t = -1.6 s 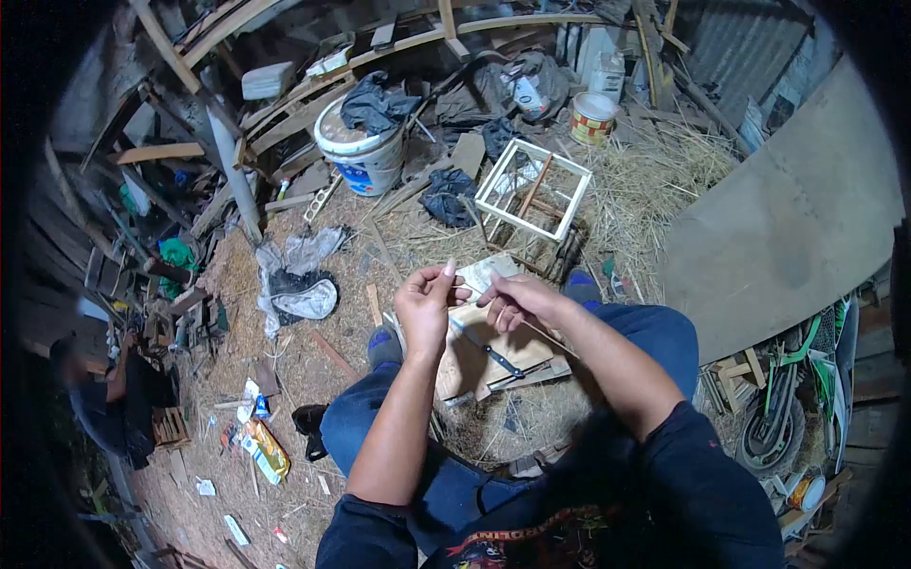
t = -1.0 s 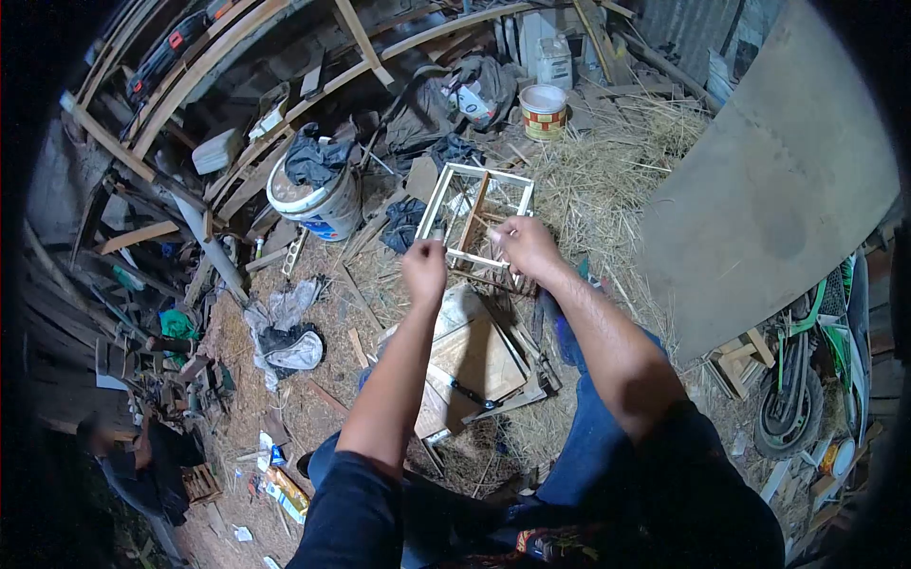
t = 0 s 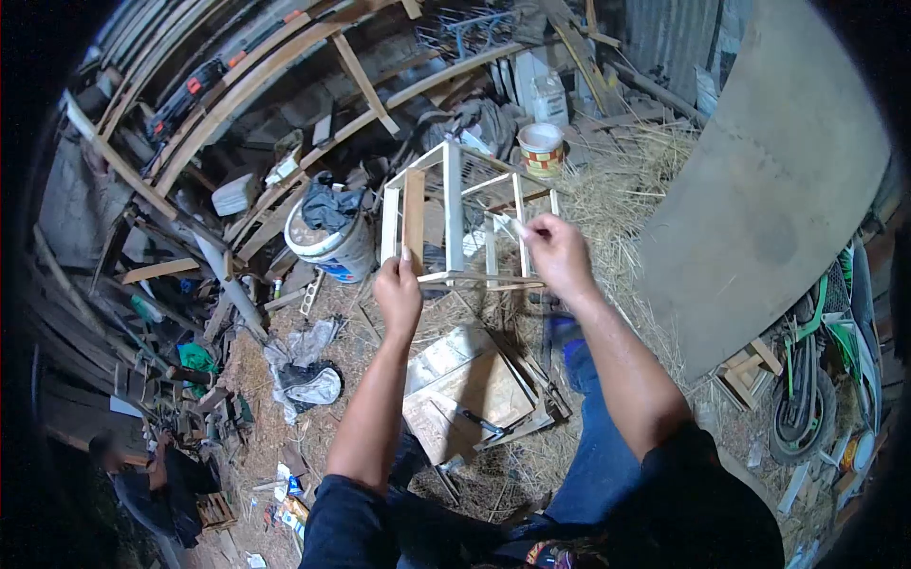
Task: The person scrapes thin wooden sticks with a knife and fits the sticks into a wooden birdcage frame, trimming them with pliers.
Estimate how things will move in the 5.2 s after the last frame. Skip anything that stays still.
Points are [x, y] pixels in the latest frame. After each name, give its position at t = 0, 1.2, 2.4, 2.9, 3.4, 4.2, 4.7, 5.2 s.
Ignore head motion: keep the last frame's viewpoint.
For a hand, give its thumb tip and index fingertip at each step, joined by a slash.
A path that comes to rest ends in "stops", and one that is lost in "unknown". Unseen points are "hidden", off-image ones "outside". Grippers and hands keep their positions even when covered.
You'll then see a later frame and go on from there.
wooden birdcage frame: [467, 220] [450, 382] [437, 397] stops
long thin wooden stick: [501, 218] [479, 370] hidden [478, 425] [478, 437] stops
left hand: [405, 254]/[406, 267] [382, 439]/[389, 438] [449, 445]/[433, 438] [445, 454]/[428, 443] stops
right hand: [522, 233]/[526, 232] [491, 373]/[502, 372] [501, 394]/[506, 389] [499, 421]/[498, 421] [507, 426]/[505, 428] stops

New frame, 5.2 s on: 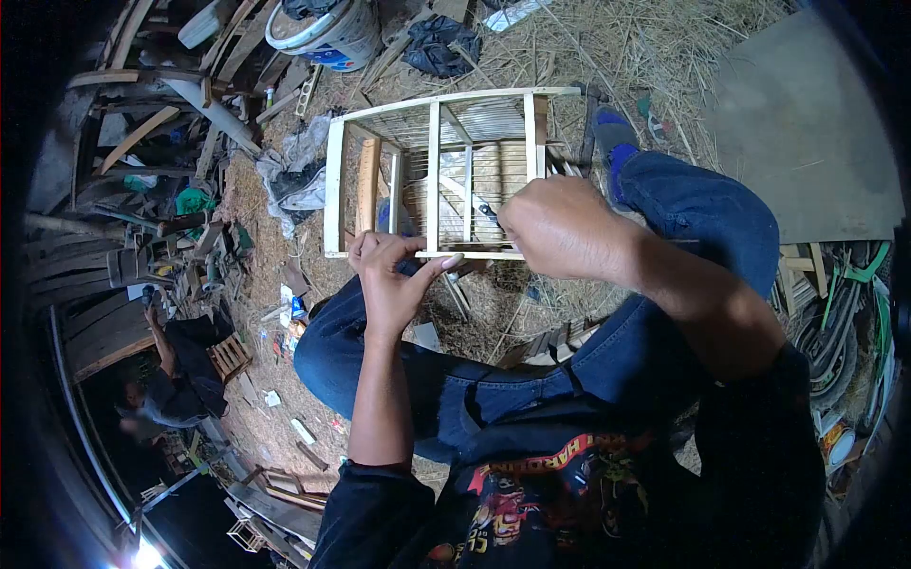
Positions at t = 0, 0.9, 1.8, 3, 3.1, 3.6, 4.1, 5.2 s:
wooden birdcage frame: [438, 176] [438, 182] [436, 182] [431, 182] [433, 184] [430, 182] [427, 152] [395, 193]
long thin wooden stick: [492, 243] [479, 250] hidden [455, 248] [460, 248] [462, 236] [603, 207] [382, 345]
left hand: [448, 262]/[423, 249] [381, 237]/[366, 229] [330, 212]/[338, 225] [414, 212]/[396, 221] [442, 217]/[418, 229] [443, 212]/[418, 235] [444, 175]/[426, 204] [345, 254]/[362, 254]
right hand: [536, 236]/[534, 233] [519, 244]/[521, 237] [471, 246]/[486, 241] [473, 248]/[488, 242] [475, 249]/[488, 240] [502, 235]/[500, 232] [525, 99]/[538, 110] [502, 258]/[513, 249]

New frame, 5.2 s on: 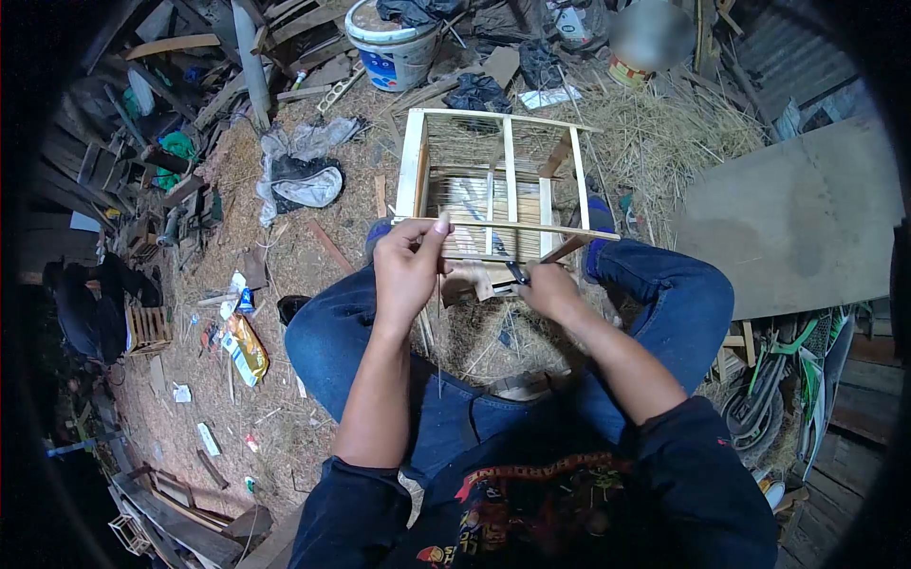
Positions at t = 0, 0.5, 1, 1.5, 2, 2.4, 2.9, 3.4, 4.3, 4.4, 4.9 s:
wooden birdcage frame: [495, 188] [495, 188] [495, 188] [495, 188] [489, 197] [496, 185] [608, 112] [619, 133] [604, 98] stops
long thin wooden stick: [440, 320] [456, 313] [465, 303] [412, 379] [373, 427] [429, 357] [433, 295] [465, 241] [457, 228] [460, 232] [464, 220]
black-handled knife: [501, 250] [508, 259] [538, 311] [570, 303] [538, 198] [502, 158] [618, 92] [622, 130] [546, 98] [533, 126] [494, 138]
left hand: [444, 222]/[448, 231] [467, 218]/[466, 222] [462, 205]/[471, 210] [434, 265]/[449, 268] [368, 347]/[382, 352] [439, 248]/[451, 259] [425, 184]/[436, 194] [463, 159]/[465, 166] [465, 141]/[470, 137] [471, 148]/[477, 143] [475, 150]/[479, 144]
right hand: [524, 284]/[532, 279] [517, 286]/[519, 269] [546, 326]/[549, 337] [567, 329]/[568, 320] [527, 203]/[542, 203] [511, 178]/[526, 185] [619, 105]/[628, 112] [623, 140]/[631, 143] [565, 106]/[555, 94] [547, 129]/[532, 110] [538, 152]/[505, 124]

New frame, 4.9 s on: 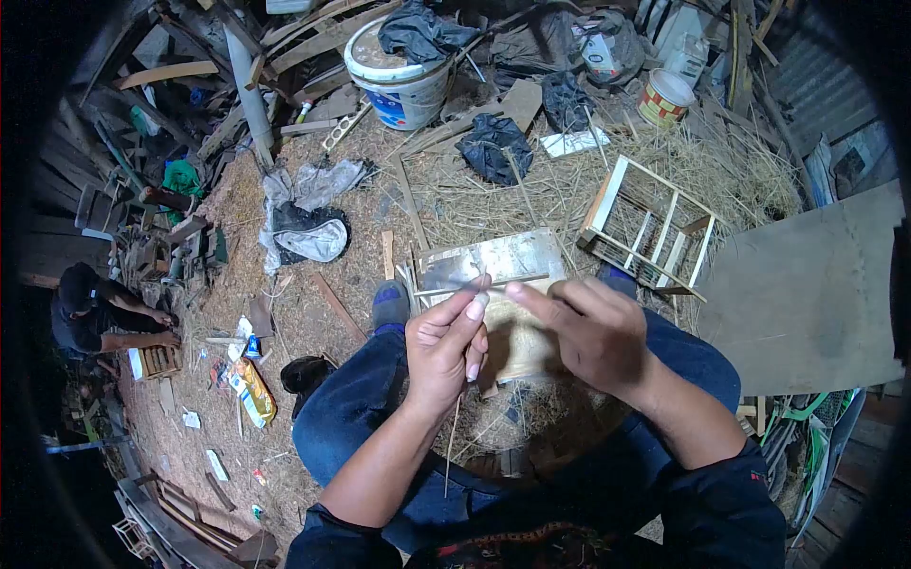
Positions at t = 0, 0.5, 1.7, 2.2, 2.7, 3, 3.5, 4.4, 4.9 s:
long thin wooden stick: [460, 395] [459, 400] [451, 423] [458, 422] stops
black-handled knife: [501, 287] [496, 279] [479, 310] [482, 313] [482, 322] [494, 299] [500, 288] [520, 270] [490, 302]
left hand: [476, 303]/[484, 282] [478, 308]/[490, 282] [470, 321]/[496, 279] [475, 319]/[496, 277] [472, 322]/[493, 279] [472, 313]/[495, 275] [472, 323]/[498, 285] stops
right hand: [555, 315]/[515, 286] [555, 311]/[517, 277] [532, 326]/[496, 313] [538, 325]/[503, 309] [532, 334]/[501, 317] [539, 311]/[513, 295] [546, 306]/[520, 287] [556, 288]/[530, 272] [541, 313]/[511, 298]

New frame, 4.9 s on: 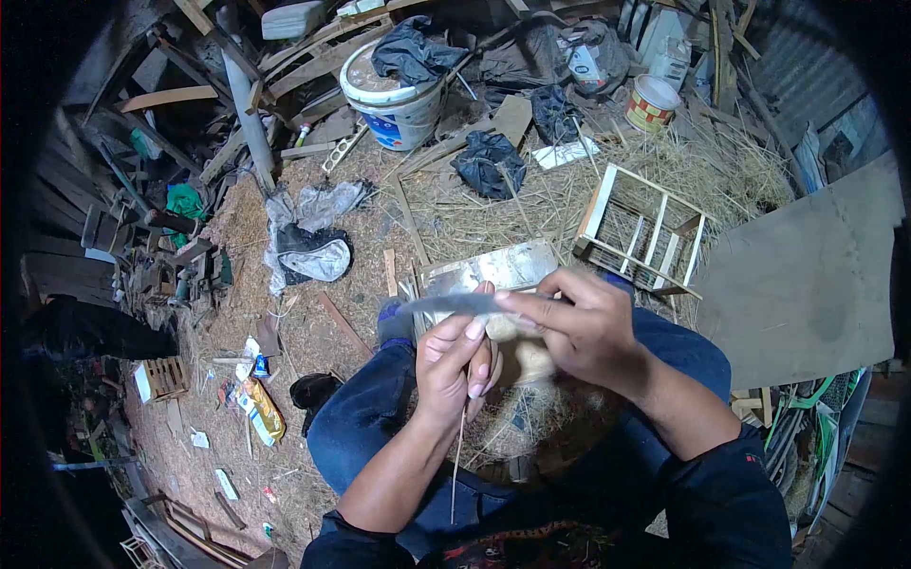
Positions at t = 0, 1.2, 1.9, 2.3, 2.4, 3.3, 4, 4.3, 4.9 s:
long thin wooden stick: [464, 415] [461, 419] [458, 424] [455, 432] [457, 432] [393, 414] [512, 485] [462, 488] [288, 454]
black-handled knife: [487, 303] [486, 307] [482, 308] [492, 301] [483, 311] [558, 263] [547, 333] [475, 376] [261, 400]
left hand: [472, 325]/[488, 287] [470, 321]/[490, 289] [470, 321]/[490, 289] [465, 326]/[484, 289] [468, 325]/[486, 290] [362, 301]/[376, 272] [525, 403]/[538, 392] [445, 389]/[463, 386] [241, 384]/[255, 401]
right hand: [534, 311]/[506, 299] [534, 314]/[499, 301] [529, 317]/[491, 303] [542, 305]/[508, 288] [533, 316]/[498, 302] [550, 273]/[542, 238] [536, 349]/[533, 309] [476, 389]/[466, 350] [366, 343]/[370, 339]

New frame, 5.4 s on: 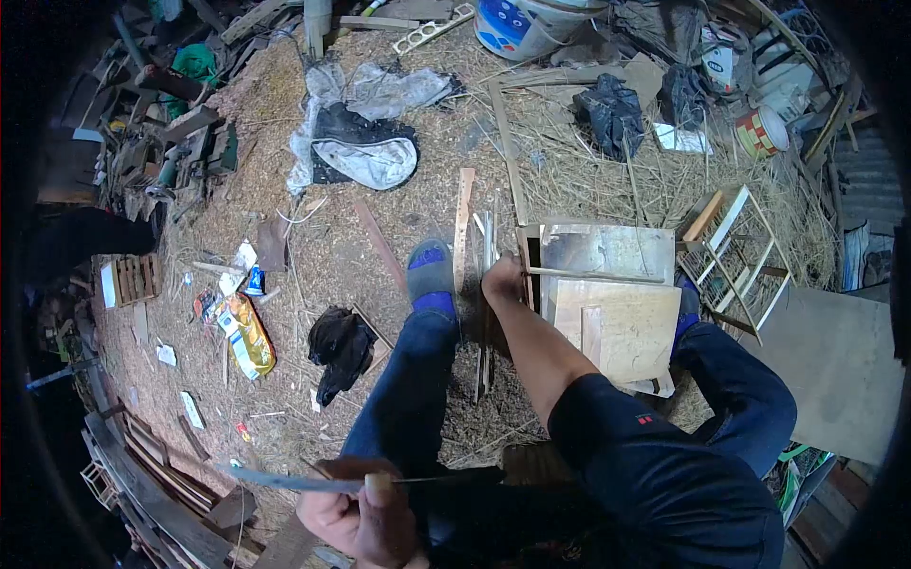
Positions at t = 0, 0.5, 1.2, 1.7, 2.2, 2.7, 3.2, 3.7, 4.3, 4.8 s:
long thin wooden stick: [413, 481] [418, 478] [506, 555] [684, 466] [692, 453] [701, 450] [700, 448] [700, 451] stops
black-handled knife: [373, 485] [380, 483] [500, 462] [745, 395] [738, 381] [745, 378] [743, 378] [745, 381] stops
short flat pale wooden strip: [490, 242] [487, 253] [523, 215] [770, 256] [773, 268] stops
left hand: [343, 468]/[359, 473] [369, 461]/[378, 469] [486, 442]/[477, 472] [760, 376]/[730, 397] [749, 367]/[727, 386] [755, 372]/[732, 387] [753, 372]/[732, 388] [754, 373]/[734, 389] [757, 375]/[735, 389] [761, 376]/[740, 392]
right hand: [501, 264]/[504, 259] [493, 272]/[502, 268] [525, 261]/[529, 259] [755, 297]/[749, 298] [761, 281]/[759, 289] [752, 276]/[755, 282] [756, 277]/[760, 280] [756, 278]/[759, 280] stops

